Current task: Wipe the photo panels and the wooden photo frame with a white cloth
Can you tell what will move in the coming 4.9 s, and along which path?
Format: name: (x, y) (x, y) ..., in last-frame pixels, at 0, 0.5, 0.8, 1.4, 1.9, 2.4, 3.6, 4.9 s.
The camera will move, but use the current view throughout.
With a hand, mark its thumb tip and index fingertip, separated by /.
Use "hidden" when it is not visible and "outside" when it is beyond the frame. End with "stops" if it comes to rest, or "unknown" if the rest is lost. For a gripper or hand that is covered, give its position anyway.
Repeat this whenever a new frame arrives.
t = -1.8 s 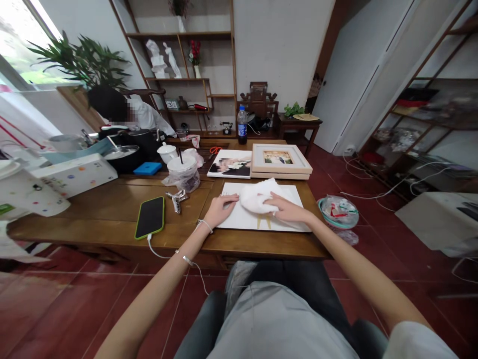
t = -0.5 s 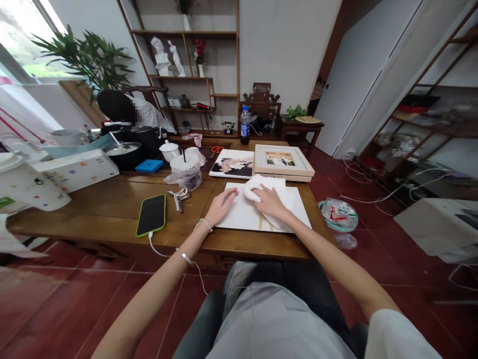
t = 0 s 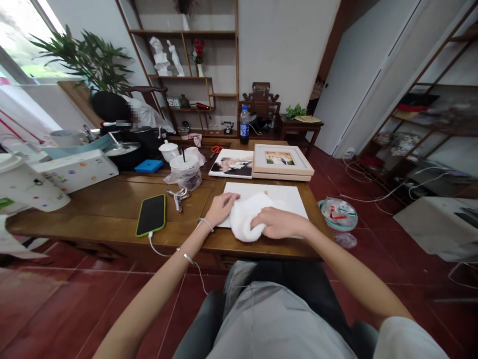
white cloth: (250, 217) (250, 185) (258, 182) (288, 194) (297, 196) (268, 205) (337, 188) (288, 165)
black wedding photo panel with white back: (265, 205) (265, 205) (265, 205) (265, 205) (270, 204) (273, 198) (303, 158) (251, 163)
left hand: (236, 197)/(242, 196) (239, 204)/(238, 204) (234, 202)/(229, 202) (240, 208)/(226, 191) (234, 197)/(223, 185) (210, 170)/(219, 171) (230, 189)/(231, 187) (218, 193)/(219, 199)
right hand: (268, 228)/(252, 234) (253, 191)/(244, 192) (259, 189)/(248, 184) (297, 212)/(285, 206) (287, 211)/(285, 203) (265, 229)/(261, 232) (314, 175)/(335, 171) (269, 154)/(267, 156)

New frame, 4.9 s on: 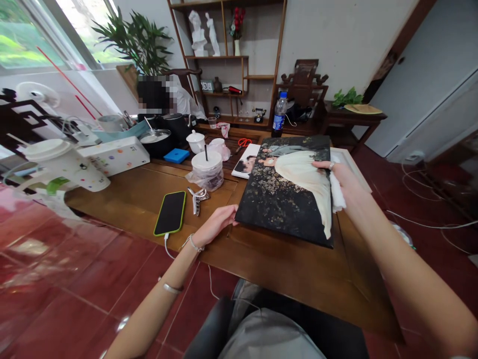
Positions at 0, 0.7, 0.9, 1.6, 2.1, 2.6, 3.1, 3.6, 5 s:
white cloth: (338, 187) (329, 183) (334, 190) (334, 227) (334, 240) stops
black wedding photo panel with white back: (288, 187) (282, 180) (279, 178) (262, 208) (246, 244) (241, 228) (237, 214) (248, 192) (252, 178)
white wedding photo panel: (246, 163) (246, 163) (246, 163) (246, 163) (246, 163) (258, 160) (257, 155) (258, 142) (263, 160)
left hand: (238, 208)/(238, 215) (242, 188)/(244, 188) (238, 187)/(241, 186) (220, 219)/(224, 211) (204, 256)/(211, 238) (206, 240)/(212, 228) (205, 244)/(203, 236) (229, 215)/(222, 216) (243, 171)/(245, 173)
right hand: (311, 166)/(307, 168) (304, 155)/(300, 163) (321, 160)/(317, 166) (328, 253)/(320, 245) (285, 175)/(278, 168) (259, 180)/(257, 170) (261, 167)/(254, 160) (267, 150)/(260, 147) (262, 177)/(257, 166)

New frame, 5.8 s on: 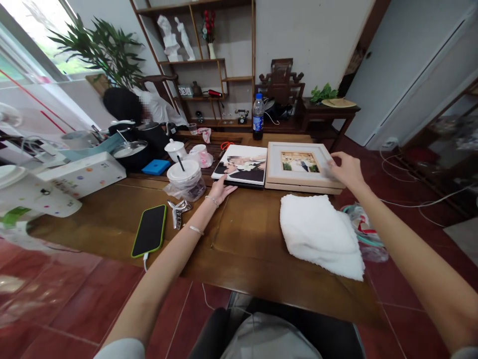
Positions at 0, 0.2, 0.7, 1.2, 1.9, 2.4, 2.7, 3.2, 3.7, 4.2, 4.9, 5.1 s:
white cloth: (319, 233) (319, 233) (319, 233) (319, 233) (319, 233) (319, 233) (319, 233) (330, 232) (366, 217) (328, 236) (327, 233) (323, 232)
wooden photo frame: (301, 163) (300, 162) (300, 163) (300, 163) (301, 162) (316, 135) (319, 133) (274, 195) (281, 237) (282, 239) (282, 240) (278, 236)
left hand: (228, 174)/(225, 175) (228, 174)/(227, 174) (248, 180)/(247, 191) (256, 188)/(256, 173) (278, 163)/(270, 163) (279, 140)/(274, 143) (264, 156)/(263, 150) (215, 191)/(217, 179) (240, 206)/(247, 207) (238, 202)/(238, 203) (252, 242)/(251, 222) (243, 230)/(252, 214)
right hand: (329, 162)/(331, 155) (327, 169)/(335, 168) (328, 171)/(333, 174) (328, 170)/(332, 174) (329, 170)/(332, 174) (356, 149)/(355, 147) (359, 166)/(355, 158) (314, 259)/(304, 240) (394, 262)/(381, 247) (331, 274)/(310, 258) (336, 270)/(307, 248) (329, 271)/(305, 250)

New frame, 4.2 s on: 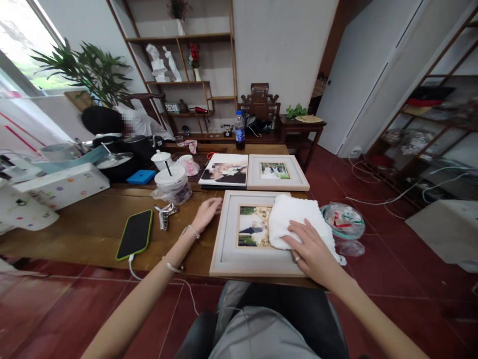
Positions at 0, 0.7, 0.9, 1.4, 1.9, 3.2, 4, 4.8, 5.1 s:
white cloth: (299, 223) (298, 222) (295, 221) (298, 221) (307, 245) (293, 214) (291, 200) (283, 200) (283, 205)
wooden photo frame: (260, 227) (260, 228) (257, 226) (256, 229) (253, 246) (258, 223) stops
left hand: (222, 200)/(223, 202) (234, 231)/(233, 215) (226, 224)/(234, 210) (222, 238)/(229, 218) (227, 222)/(228, 212) (230, 221)/(237, 210) (232, 219)/(237, 209) stops
right hand: (300, 250)/(283, 239) (303, 246)/(280, 232) (297, 248)/(279, 233) (305, 244)/(297, 226) (313, 269)/(294, 262) (300, 241)/(281, 227) (286, 215)/(275, 203) (281, 217)/(266, 209) (279, 226)/(264, 217)

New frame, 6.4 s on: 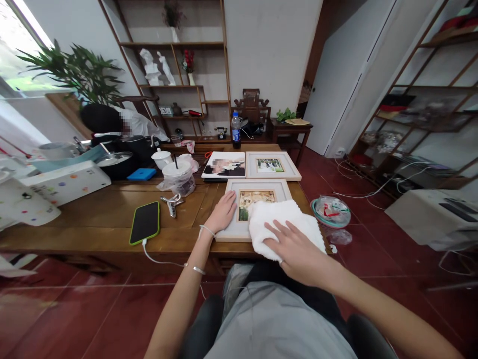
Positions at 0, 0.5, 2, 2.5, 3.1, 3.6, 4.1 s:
white cloth: (282, 228) (280, 179) (280, 222) (276, 183) (279, 225) (274, 180) (277, 228)
right hand: (286, 257)/(262, 241) (279, 195)/(267, 183) (285, 248)/(260, 231) (274, 199)/(261, 184) (290, 249)/(261, 240) (278, 195)/(261, 186) (289, 247)/(262, 240)

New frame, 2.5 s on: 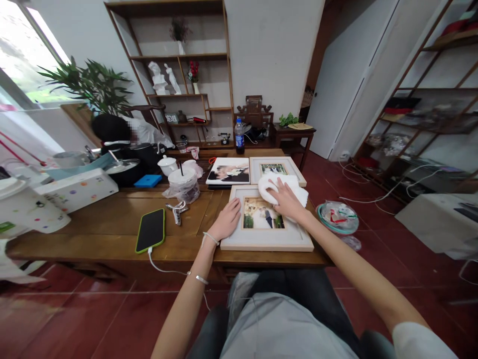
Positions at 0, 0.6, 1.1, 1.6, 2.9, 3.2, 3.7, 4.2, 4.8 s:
white cloth: (281, 189) (285, 234) (278, 187) (283, 238) (291, 215) (287, 183) (277, 227) (284, 187) (280, 218)
right hand: (279, 206)/(265, 191) (297, 260)/(267, 250) (282, 202)/(265, 193) (296, 258)/(267, 250) (302, 238)/(278, 222) (288, 200)/(274, 191) (290, 247)/(264, 242) (278, 197)/(265, 188) (296, 224)/(277, 220)

